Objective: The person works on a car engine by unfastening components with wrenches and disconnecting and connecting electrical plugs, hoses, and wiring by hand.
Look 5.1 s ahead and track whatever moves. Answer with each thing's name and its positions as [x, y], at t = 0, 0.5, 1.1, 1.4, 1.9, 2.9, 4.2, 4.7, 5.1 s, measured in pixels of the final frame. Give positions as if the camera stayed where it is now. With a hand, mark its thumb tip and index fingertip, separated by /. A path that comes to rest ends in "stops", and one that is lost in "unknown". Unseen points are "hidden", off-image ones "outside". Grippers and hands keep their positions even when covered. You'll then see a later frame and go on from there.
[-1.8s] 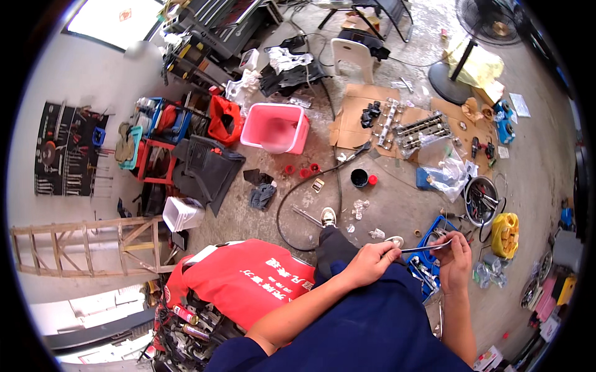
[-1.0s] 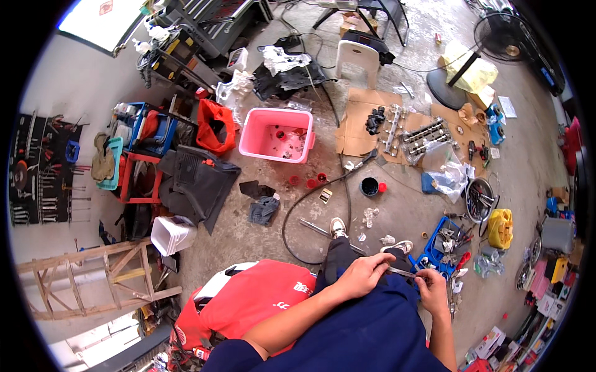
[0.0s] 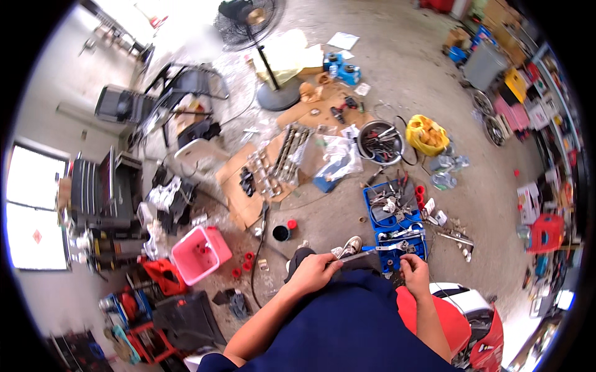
chrome ratchet wrench: [350, 258] [353, 182] [352, 147] hidden hidden hidden hidden hidden hidden
long chrome extension bar: hidden hidden hidden hidden [413, 235] [413, 235] [417, 232] [357, 290] [249, 357]
left hand: [340, 265]/[336, 265] [363, 195]/[365, 200] [354, 156]/[353, 158] [363, 162]/[363, 164] [364, 167]/[364, 168] [375, 210]/[371, 210] [396, 230]/[393, 228] [396, 245]/[397, 239] [310, 344]/[315, 336]
right hand: [402, 262]/[400, 261] [400, 313]/[396, 316] [346, 289]/[343, 290] [339, 260]/[332, 263] [335, 257]/[330, 256] [294, 319]/[290, 315] [282, 299]/[279, 296] [297, 309]/[295, 308] [221, 367]/[233, 365]

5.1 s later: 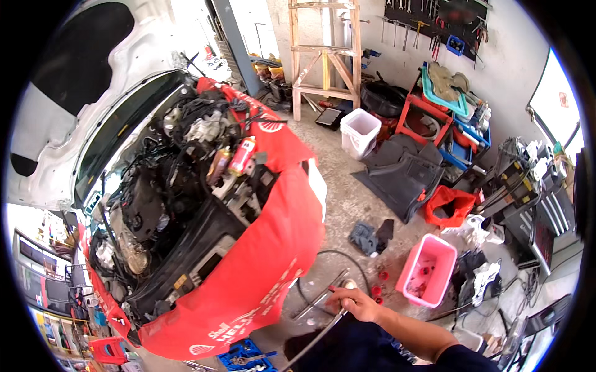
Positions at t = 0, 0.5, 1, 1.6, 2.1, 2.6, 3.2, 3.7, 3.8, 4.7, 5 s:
chrome ratchet wrench: hidden [268, 182] [255, 125] [304, 60] [291, 52] [262, 56] [233, 65] [223, 64] [223, 64] [166, 118] [163, 158]
long chrome extension bar: [315, 340] [349, 208] [336, 72] [277, 88] [274, 74] [250, 76] [234, 91] [230, 84] [230, 83] [180, 150] [180, 185]
left hand: outside [262, 179]/[273, 178] [229, 115]/[242, 117] [257, 90]/[261, 87] [264, 63]/[266, 63] [242, 69]/[244, 71] [224, 83]/[223, 89] [216, 80]/[216, 82] [216, 80]/[217, 82] [163, 142]/[165, 142] [168, 182]/[170, 183]
right hand: [341, 302]/[329, 299] [396, 210]/[389, 208] [367, 80]/[367, 79] [304, 63]/[288, 64] [290, 50]/[272, 51] [265, 60]/[248, 63] [244, 68]/[224, 73] [234, 66]/[216, 70] [233, 65]/[212, 69] [172, 119]/[169, 123] [171, 161]/[167, 163]

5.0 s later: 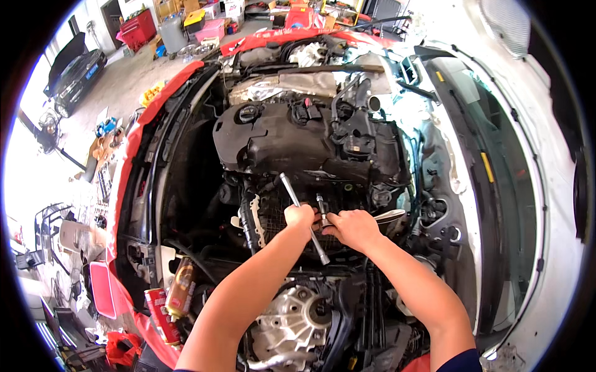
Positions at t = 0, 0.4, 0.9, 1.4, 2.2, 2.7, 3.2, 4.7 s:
chrome ratchet wrench: [359, 220] [350, 210] [350, 203] [347, 193] [355, 211] [352, 202] [356, 200] [350, 198]
long chrome extension bar: [304, 219] [302, 209] [299, 209] [307, 212] [311, 211] [311, 209] [313, 211] [316, 209]
left hand: [305, 203]/[308, 204] [310, 195]/[312, 197] [314, 193]/[313, 195] [318, 189]/[314, 197] [320, 187]/[318, 195] [315, 184]/[313, 193] [319, 189]/[319, 192] [321, 191]/[322, 192]
right hand: [324, 232]/[335, 223] [317, 218]/[324, 208] [317, 216]/[326, 208] [319, 212]/[324, 210] [318, 214]/[328, 206] [315, 210]/[325, 202] [321, 214]/[331, 206] [339, 210]/[351, 202]

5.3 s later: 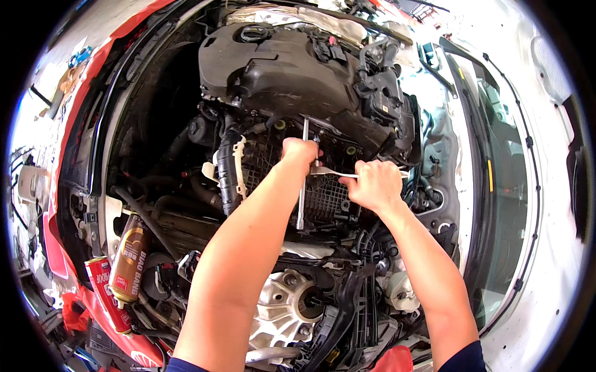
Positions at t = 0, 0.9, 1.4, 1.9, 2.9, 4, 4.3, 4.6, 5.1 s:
chrome ratchet wrench: [352, 175] [438, 229] outside hidden hidden [45, 173] [56, 172] [51, 181] [45, 184]
long chrome extension bar: [303, 174] [359, 185] outside hidden hidden [53, 147] [60, 143] [59, 147] [59, 141]
black branched hose with connectors: hidden hidden [208, 360] [208, 360] [191, 371] outside stops
black cable with end plug: hidden [156, 369] [156, 369] [156, 369] [156, 369] [172, 370] [177, 370] [173, 370] [166, 365]
left hand: [313, 145]/[315, 150] [404, 134]/[406, 122] outside unknown
right hand: [344, 181]/[363, 179] [439, 248]/[451, 244] outside outside outside [153, 359]/[160, 358] [151, 356]/[160, 359] [151, 352]/[162, 358] [145, 349]/[158, 360]

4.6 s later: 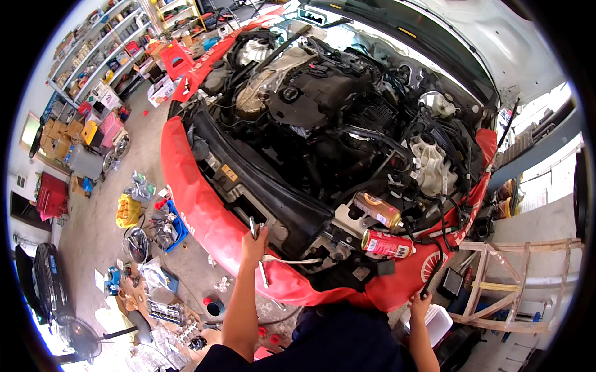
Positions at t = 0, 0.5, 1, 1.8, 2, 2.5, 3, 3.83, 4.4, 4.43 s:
chrome ratchet wrench: [289, 260] [295, 257] [396, 286] [410, 269] [410, 271] [420, 269] stops
long chrome extension bar: [259, 252] [265, 238] [359, 280] [380, 275] [381, 277] [388, 278] stops
black branched hose with connectors: [444, 219] [444, 219] [451, 225] [473, 242] [478, 245] [473, 253] [434, 236] [337, 147] [325, 138] [324, 138]
wiring harness with white plastic clip: [366, 134] [366, 134] [366, 134] [366, 134] [366, 134] [366, 134] [366, 134] [357, 130] [343, 145] [342, 146]
left hand: [263, 226]/[264, 233] [271, 216]/[271, 224] [338, 248]/[347, 248] [371, 261]/[350, 261] [373, 264]/[352, 262] [380, 278]/[367, 273] [368, 249]/[359, 231] [342, 160]/[346, 160] [345, 164]/[350, 164] [344, 165]/[349, 164]
right hand: [416, 292]/[423, 289] [413, 296]/[423, 294] [448, 254]/[460, 248] [465, 263]/[460, 264] [471, 263]/[462, 266] [468, 269]/[459, 270] [429, 261]/[427, 256] [362, 135]/[365, 119] [347, 156]/[349, 141] [347, 157]/[349, 141]

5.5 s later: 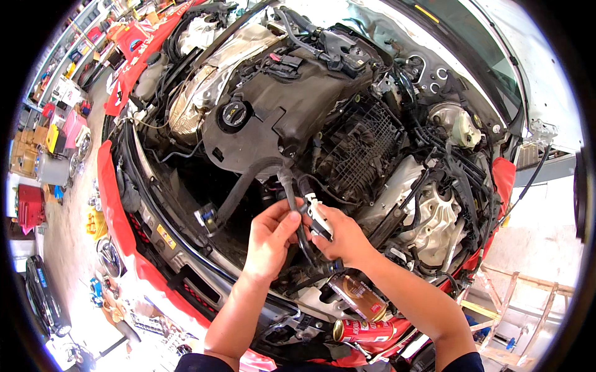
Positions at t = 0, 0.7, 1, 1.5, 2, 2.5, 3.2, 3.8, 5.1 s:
black branched hose with connectors: [277, 169] [296, 143] [358, 157] [365, 143] [315, 183] [312, 184] [298, 181] [298, 178] [290, 178]
wiring harness with white plastic clip: [317, 216] [317, 231] [323, 237] [325, 242] [330, 245] [332, 245] [331, 245] [327, 247] [329, 249]
left hand: [294, 212]/[301, 202] [318, 158]/[314, 154] [347, 176]/[347, 174] [314, 207]/[315, 206] [315, 213]/[318, 207] [314, 211]/[321, 209] [313, 215]/[320, 210] [312, 218]/[316, 219] [317, 220]/[317, 222]
right hand: [315, 240]/[323, 207] [332, 211]/[344, 199] [335, 204]/[331, 207] [343, 189]/[341, 189] [335, 208]/[334, 200] [338, 213]/[346, 214] [336, 215]/[343, 216] [330, 209]/[340, 208] [322, 212]/[334, 210]

